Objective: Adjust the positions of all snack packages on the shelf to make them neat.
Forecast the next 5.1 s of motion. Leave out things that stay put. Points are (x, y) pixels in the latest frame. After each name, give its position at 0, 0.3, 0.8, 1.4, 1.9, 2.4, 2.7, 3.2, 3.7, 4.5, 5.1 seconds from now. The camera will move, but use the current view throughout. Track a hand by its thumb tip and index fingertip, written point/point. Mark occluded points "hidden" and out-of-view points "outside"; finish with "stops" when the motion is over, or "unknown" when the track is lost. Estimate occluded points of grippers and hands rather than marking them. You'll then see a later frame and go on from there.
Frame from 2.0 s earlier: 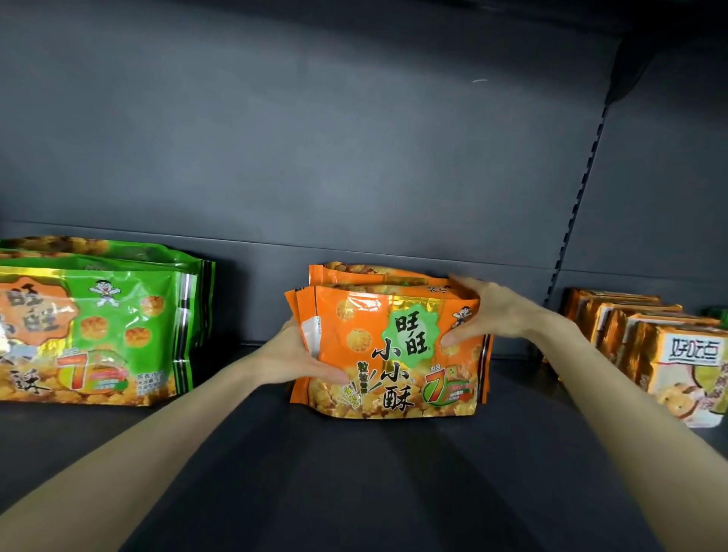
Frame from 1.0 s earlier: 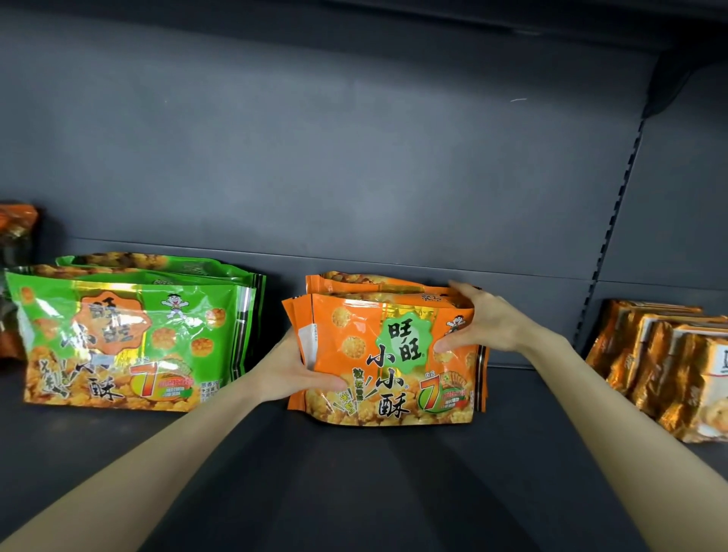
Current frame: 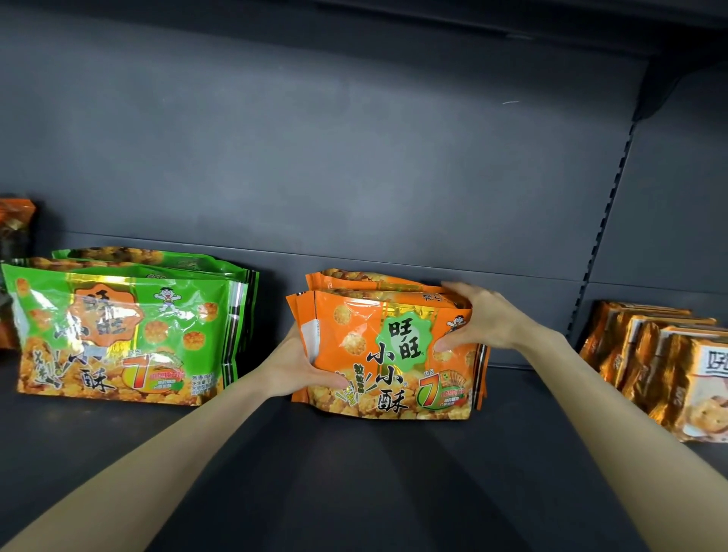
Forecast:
stack of orange rice cracker bags: (389, 349) (404, 350) (408, 352) (407, 350) (407, 351) (402, 350) (401, 350) (412, 353) stops
stack of green rice cracker bags: (127, 330) (127, 330) (127, 330) (127, 330) (127, 330) (127, 330) (127, 330) (127, 330) (127, 330) (130, 328) (153, 329)
left hand: (350, 385)/(339, 339) (369, 387)/(355, 329) (375, 388)/(354, 331) (374, 387)/(366, 338) (360, 380)/(351, 336) (356, 377)/(343, 322) (353, 376)/(340, 322) (312, 347)/(299, 320) (76, 328)/(52, 289) (62, 361)/(60, 300) (78, 360)/(74, 302)
right hand: (429, 347)/(439, 284) (447, 344)/(451, 286) (449, 349)/(455, 286) (453, 343)/(462, 281) (453, 347)/(460, 283) (446, 344)/(453, 283) (442, 343)/(452, 282) (409, 321)/(416, 273) (191, 314)/(228, 266) (147, 321)/(199, 266) (168, 318)/(215, 264)

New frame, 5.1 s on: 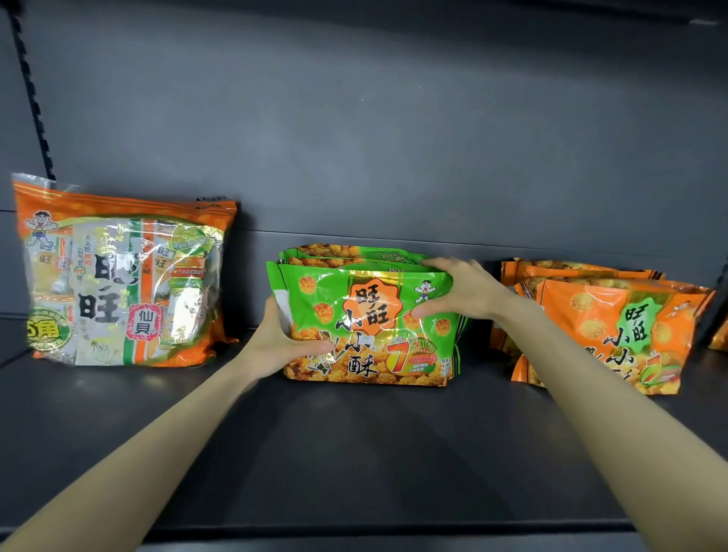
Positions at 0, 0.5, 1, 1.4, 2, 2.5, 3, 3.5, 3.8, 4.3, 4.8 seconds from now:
stack of gold walnut cookie packs: (721, 336) (721, 336) (721, 336) (721, 336) (721, 336) (721, 336) (721, 336) (721, 336) outside (700, 348) (708, 351)
left hand: (328, 349)/(295, 297) (328, 348)/(295, 296) (325, 347)/(288, 298) (300, 349)/(269, 339) (500, 317)/(469, 267) outside outside outside outside outside outside
right hand: (409, 308)/(421, 257) (404, 310)/(415, 259) (404, 310)/(417, 258) (425, 308)/(432, 253) (630, 316)/(623, 263) outside outside outside outside outside outside

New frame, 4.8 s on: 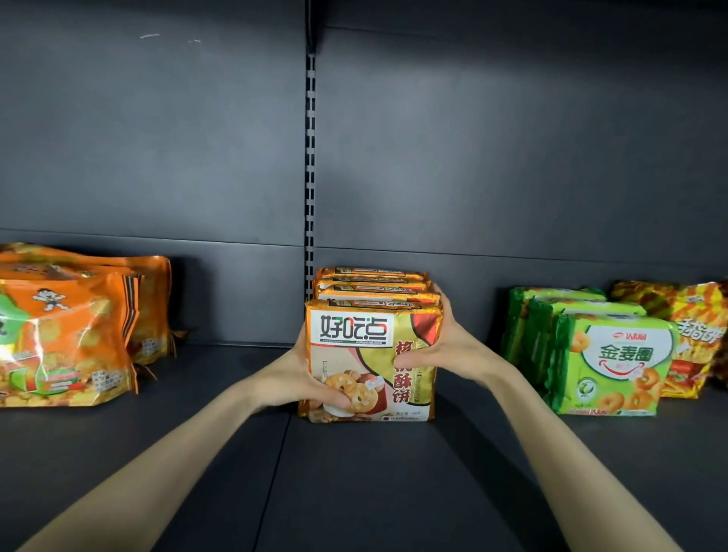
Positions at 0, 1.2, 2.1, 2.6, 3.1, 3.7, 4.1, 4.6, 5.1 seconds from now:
stack of green ring biscuit packs: (601, 359) (601, 359) (601, 359) (601, 359) (601, 359) (594, 358) (579, 357) (565, 357) (561, 356)
left hand: (348, 408)/(341, 334) (340, 392)/(333, 316) (353, 384)/(347, 323) (349, 380)/(312, 397) (547, 361)/(523, 312) (610, 397)/(557, 334) (593, 395)/(552, 325) (576, 393)/(558, 331) (586, 410)/(531, 325)
right hand: (396, 364)/(427, 282) (398, 362)/(411, 298) (399, 360)/(413, 303) (440, 364)/(454, 326) (607, 346)/(604, 304) (660, 361)/(646, 292) (637, 365)/(616, 295) (617, 365)/(603, 297) (622, 366)/(582, 295)

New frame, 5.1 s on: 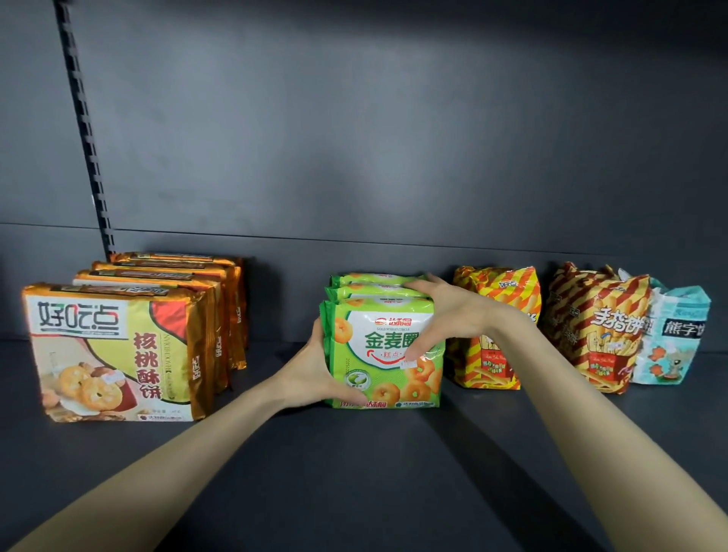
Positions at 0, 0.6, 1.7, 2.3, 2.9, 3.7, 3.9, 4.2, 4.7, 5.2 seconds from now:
stack of green ring biscuit packs: (383, 346) (371, 345) (337, 345) stops
left hand: (368, 404)/(346, 314) (354, 400)/(333, 316) (316, 399)/(305, 318) (314, 399)/(302, 320) (315, 398)/(305, 331) (318, 398)/(312, 337) (319, 403)/(314, 348) (306, 390)/(299, 363) (358, 362)/(344, 347) (498, 360)/(461, 318)
right hand: (409, 356)/(400, 280) (391, 357)/(389, 281) (355, 353)/(360, 281) (350, 351)/(358, 280) (351, 347)/(356, 283) (354, 348)/(359, 284) (354, 346)/(360, 283) (356, 346)/(366, 281) (443, 307)/(447, 262) (553, 305)/(545, 263)

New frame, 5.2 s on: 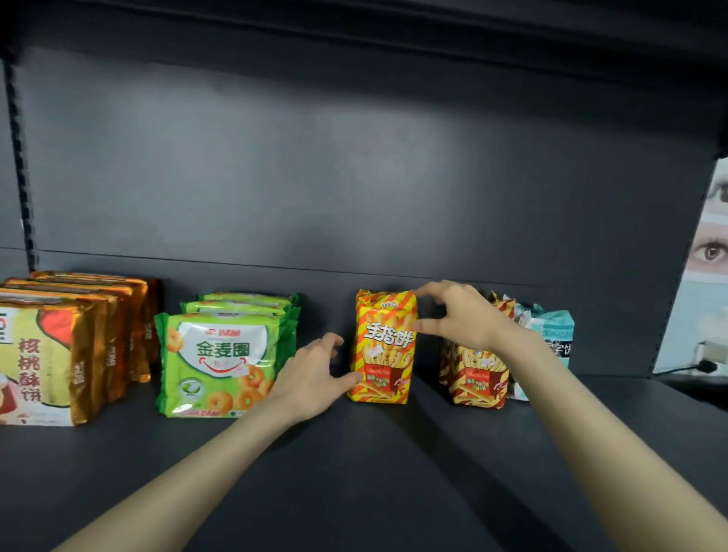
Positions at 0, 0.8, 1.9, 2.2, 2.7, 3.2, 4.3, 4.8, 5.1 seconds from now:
yellow striped finger biscuit packs: (383, 346) (387, 345) (359, 344) stops
left hand: (364, 371)/(343, 334) (387, 383)/(369, 339) (356, 378)/(342, 338) (358, 378)/(343, 336) (360, 378)/(345, 338) (361, 380)/(344, 359) (420, 337)/(407, 322) (486, 354)/(456, 312) (492, 371)/(457, 321)
right hand: (407, 320)/(410, 285) (393, 330)/(402, 283) (363, 331)/(373, 291) (364, 330)/(372, 292) (368, 331)/(375, 292) (369, 328)/(382, 278) (472, 312)/(471, 282) (520, 327)/(514, 293) (508, 337)/(500, 286)

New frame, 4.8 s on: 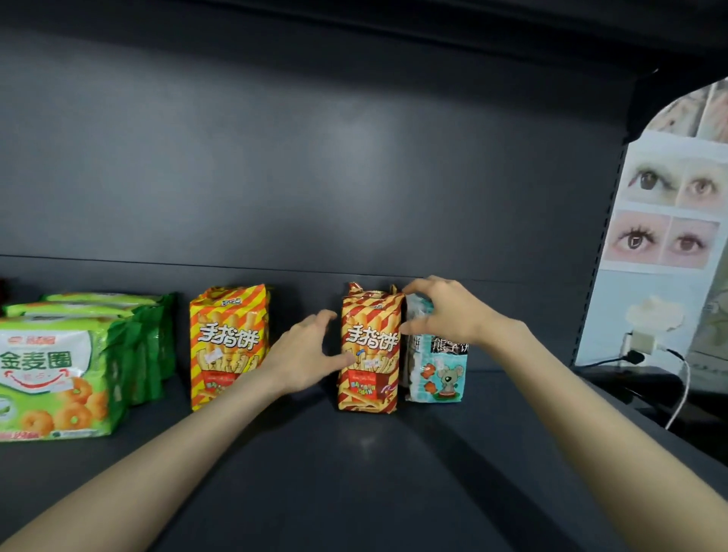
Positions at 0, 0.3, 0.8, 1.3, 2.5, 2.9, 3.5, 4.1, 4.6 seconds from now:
brown striped finger biscuit packs: (371, 349) (372, 350) (372, 350) (347, 348) (331, 348) stops
left hand: (361, 354)/(339, 308) (371, 372)/(346, 317) (375, 381)/(362, 318) (350, 377)/(333, 316) (333, 390)/(313, 337) (335, 388)/(313, 335) (333, 397)/(309, 335) (332, 397)/(310, 341) (331, 398)/(310, 343)
right hand: (396, 323)/(399, 286) (388, 334)/(390, 278) (385, 331)/(386, 290) (357, 332)/(357, 292) (329, 336)/(344, 298) (333, 337)/(346, 299) (337, 352)/(346, 301) stops

